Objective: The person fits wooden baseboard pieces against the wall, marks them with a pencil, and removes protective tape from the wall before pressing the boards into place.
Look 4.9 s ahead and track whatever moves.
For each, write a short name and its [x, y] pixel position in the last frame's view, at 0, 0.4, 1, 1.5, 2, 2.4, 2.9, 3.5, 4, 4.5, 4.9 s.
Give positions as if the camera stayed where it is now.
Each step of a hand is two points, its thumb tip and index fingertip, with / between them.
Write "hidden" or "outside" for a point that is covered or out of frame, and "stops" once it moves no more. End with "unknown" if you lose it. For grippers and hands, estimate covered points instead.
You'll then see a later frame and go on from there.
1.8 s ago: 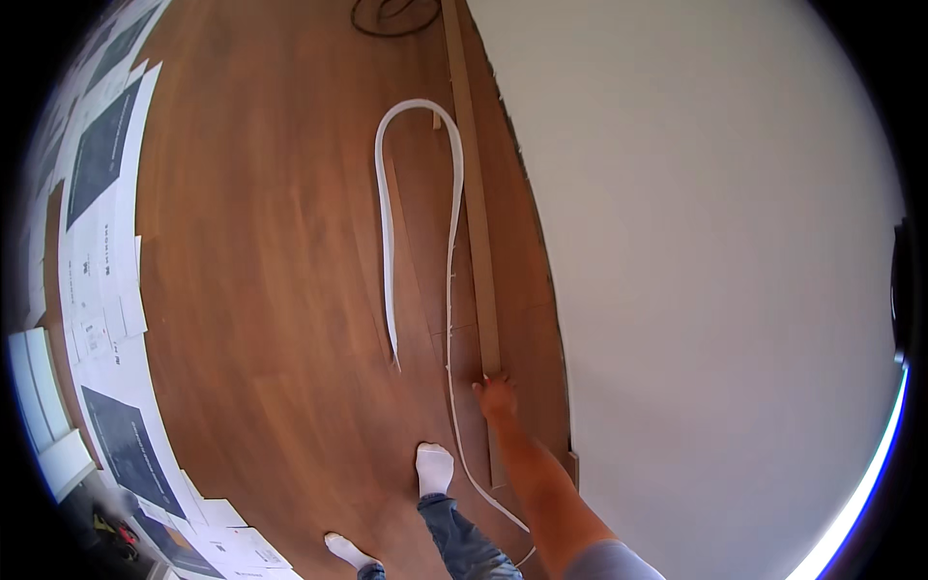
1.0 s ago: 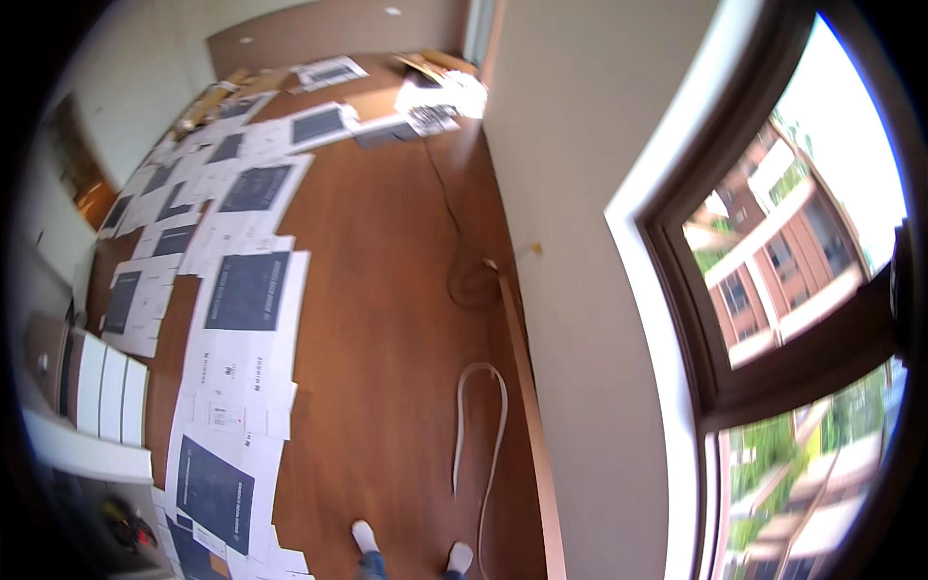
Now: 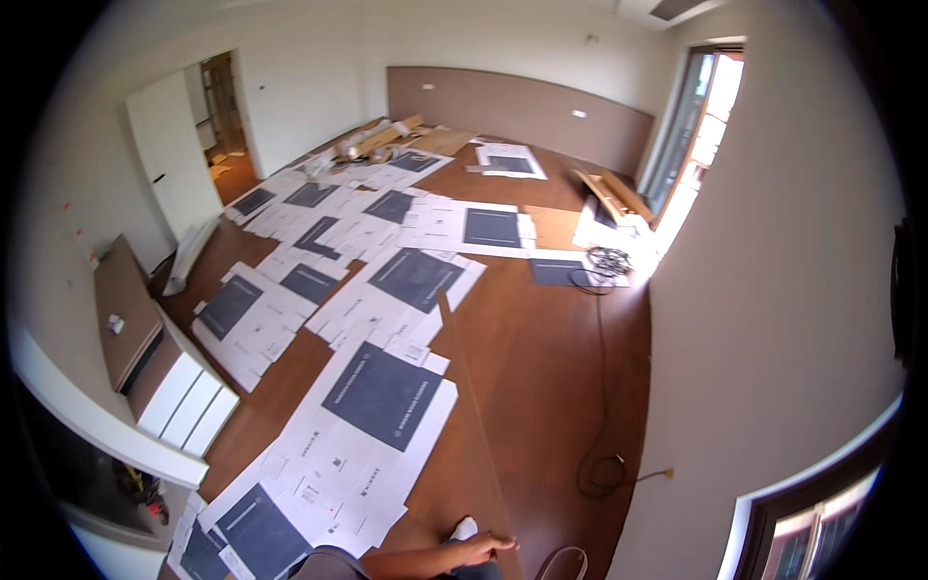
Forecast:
long wooden baseboard: [483, 457] [471, 328] [474, 275] [507, 244] [517, 221] [516, 206] [531, 185] [547, 173] [559, 153] [560, 143] [565, 135]
left hand: [516, 541]/[520, 540] [531, 414]/[529, 421] [498, 99]/[501, 95] [512, 81]/[515, 81] [516, 87]/[517, 86] [486, 207]/[481, 211] [498, 188]/[497, 191] [541, 146]/[540, 148] [550, 126]/[553, 122] [550, 121]/[550, 121] [553, 116]/[553, 116]
right hand: outside [534, 424]/[536, 425] [551, 295]/[554, 304] [562, 238]/[565, 243] [551, 192]/[555, 198] [552, 176]/[556, 184] [557, 150]/[559, 156] [567, 142]/[571, 145] [570, 127]/[571, 128] [574, 121]/[575, 122] [583, 120]/[583, 121]

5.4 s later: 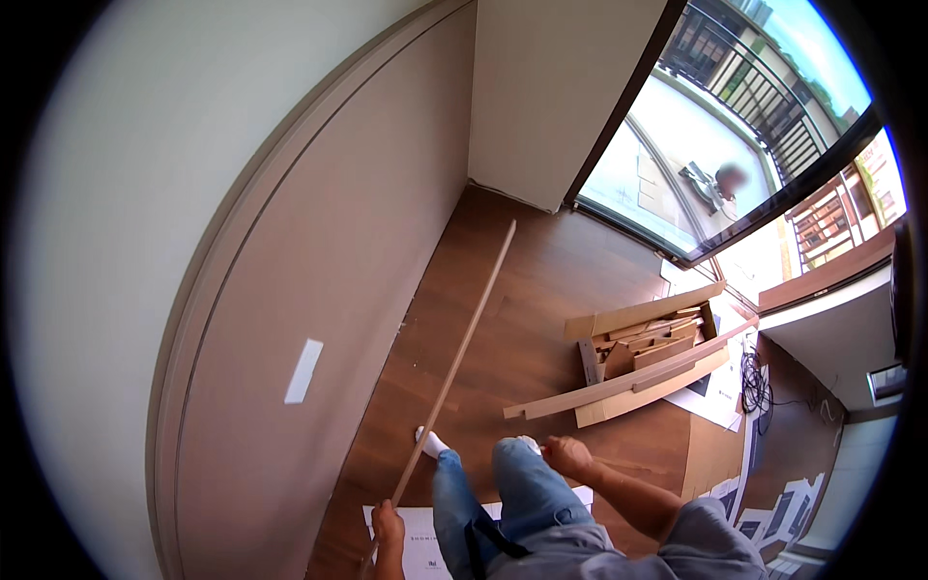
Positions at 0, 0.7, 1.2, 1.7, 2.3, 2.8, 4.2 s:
long wooden baseboard: [438, 406] [407, 335] [402, 330] [404, 320] [407, 306] [407, 306] [429, 284]
red pencil: hidden [492, 469] [503, 455] [490, 453] [505, 348] [512, 279] [507, 275]
left hand: [393, 509]/[391, 506] [380, 388]/[379, 386] [385, 362]/[385, 365] [387, 383]/[386, 389] [418, 380]/[422, 388] [418, 317]/[419, 320] [454, 241]/[451, 239]
right hand: [542, 450]/[543, 447] [485, 453]/[488, 450] [493, 432]/[496, 427] [486, 430]/[488, 429] [481, 396]/[485, 402] [512, 272]/[515, 277] [469, 191]/[471, 183]

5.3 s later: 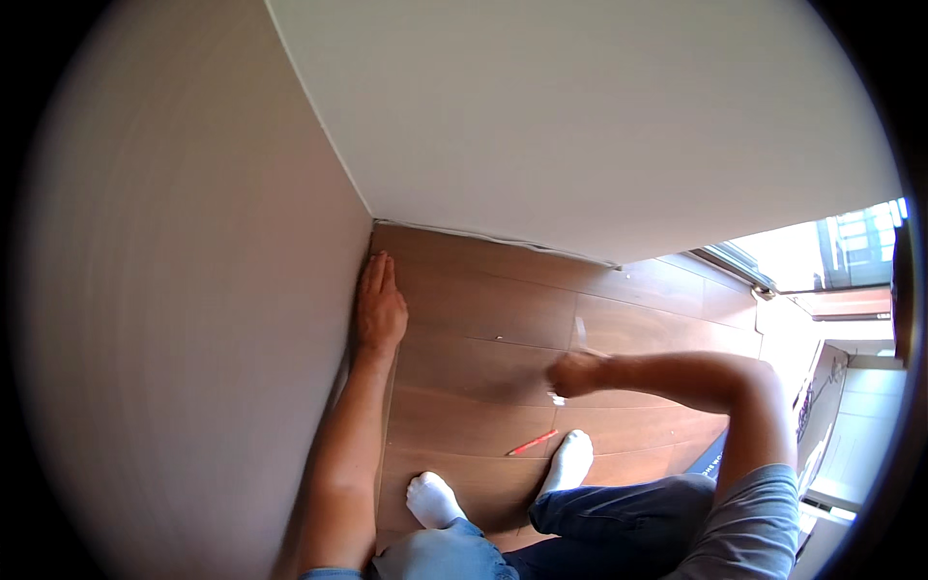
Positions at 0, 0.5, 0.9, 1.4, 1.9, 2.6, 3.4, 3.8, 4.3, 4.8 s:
long wooden baseboard: [380, 428] [368, 434] [370, 444] [367, 456] [368, 460] [365, 469] [353, 425] [357, 435] [360, 436] [359, 388]
short tapered piece of white tape: [568, 370] [638, 424] stops
long strip of white tape: [508, 242] [508, 242] [527, 254] [530, 253] [534, 256] [524, 251] [537, 255] [546, 254] [655, 333] [690, 395]
left hand: [392, 288]/[389, 258] [409, 259]/[407, 234] [422, 249]/[423, 244] [427, 247]/[425, 247] [429, 245]/[424, 245] [441, 246]/[439, 238] [425, 249]/[423, 245] [429, 247]/[430, 242] [429, 244]/[431, 238] [392, 400]/[383, 384]
right hand: [559, 391]/[563, 386] [491, 269]/[483, 252] [441, 255]/[441, 248] [443, 257]/[444, 254] [446, 255]/[449, 254] [513, 293]/[507, 286] [432, 259]/[436, 253] [476, 267]/[478, 257] [692, 378]/[696, 376] [629, 395]/[629, 391]

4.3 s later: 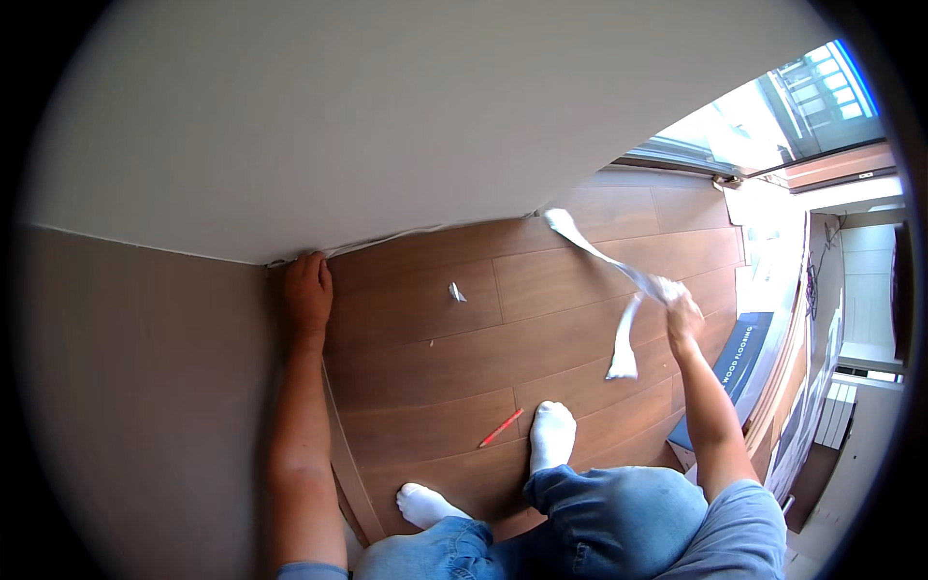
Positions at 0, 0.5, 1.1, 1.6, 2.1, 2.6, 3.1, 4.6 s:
long wooden baseboard: [345, 464] [333, 419] [366, 480] [328, 444] [321, 447] [327, 464] [336, 477] [324, 467]
red pencil: [502, 428] [502, 428] [484, 413] [488, 410] [494, 401] [491, 403] [481, 408] [475, 392]
long strip of white tape: [609, 261] [665, 321] stops
left hand: [320, 264]/[319, 257] [346, 428]/[333, 416] [385, 533]/[370, 533] [344, 500]/[325, 482] [335, 494]/[317, 480] [360, 505]/[337, 493] [345, 536]/[351, 518] [341, 528]/[348, 516]
right hand: [670, 296]/[673, 292] [595, 343]/[594, 339] [500, 408]/[497, 402] [504, 409]/[502, 398] [511, 403]/[508, 392] [509, 401]/[508, 391] [499, 404]/[497, 395] [490, 389]/[486, 381]

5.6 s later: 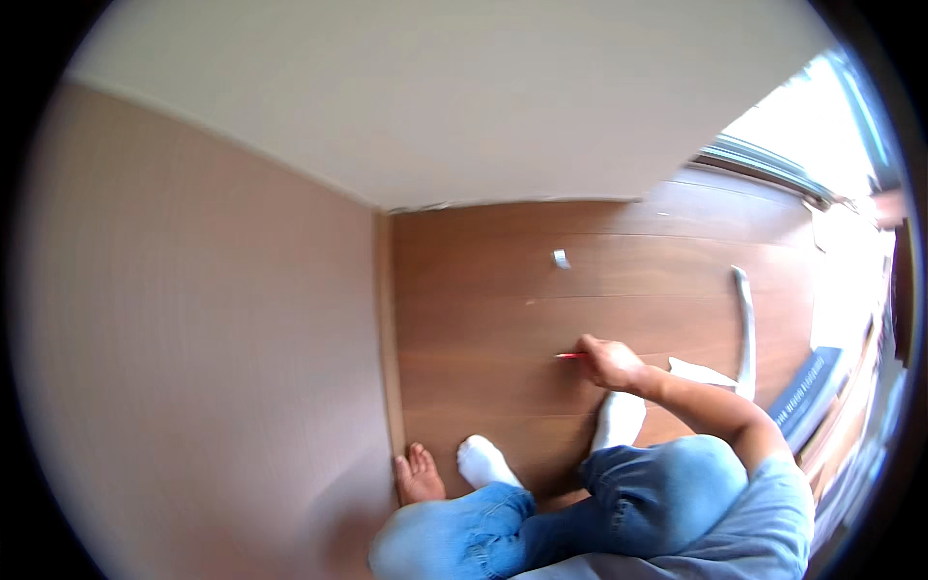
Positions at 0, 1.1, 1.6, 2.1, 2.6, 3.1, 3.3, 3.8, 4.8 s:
red pencil: [574, 355] outside hidden hidden hidden hidden hidden hidden hidden
left hand: [395, 461]/[406, 451] outside outside outside outside outside outside unknown
right hand: [586, 362]/[585, 352] outside unknown

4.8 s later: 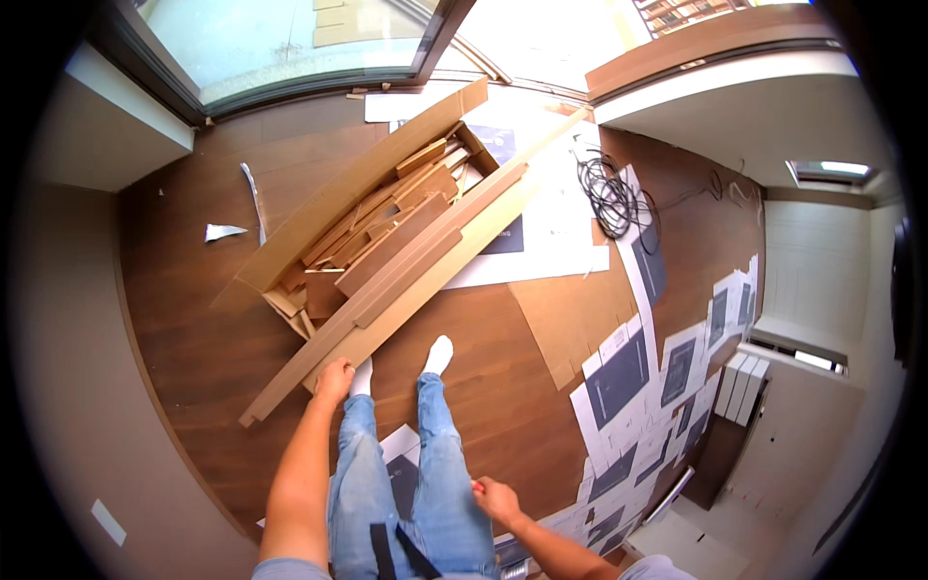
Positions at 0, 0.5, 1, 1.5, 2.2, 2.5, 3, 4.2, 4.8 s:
red pencil: [477, 487] [500, 464] [505, 458] [492, 462] [478, 444] [484, 437] hidden hidden hidden
bunch of wooden baseboard pieces: [406, 273] [388, 275] [389, 268] [402, 262] [416, 309] [448, 391] [463, 554] outside outside
left hand: [352, 368]/[349, 363] [395, 286]/[392, 275] [379, 292]/[371, 267] [377, 297]/[369, 279] [388, 391]/[383, 374] [426, 466]/[422, 451] [486, 552]/[478, 530] outside outside
right hand: [473, 487]/[479, 487] [493, 462]/[500, 464] [496, 457]/[503, 457] [488, 461]/[495, 463] [476, 444]/[483, 446] [483, 441]/[485, 441] [500, 465]/[481, 476] [608, 550]/[585, 544] outside

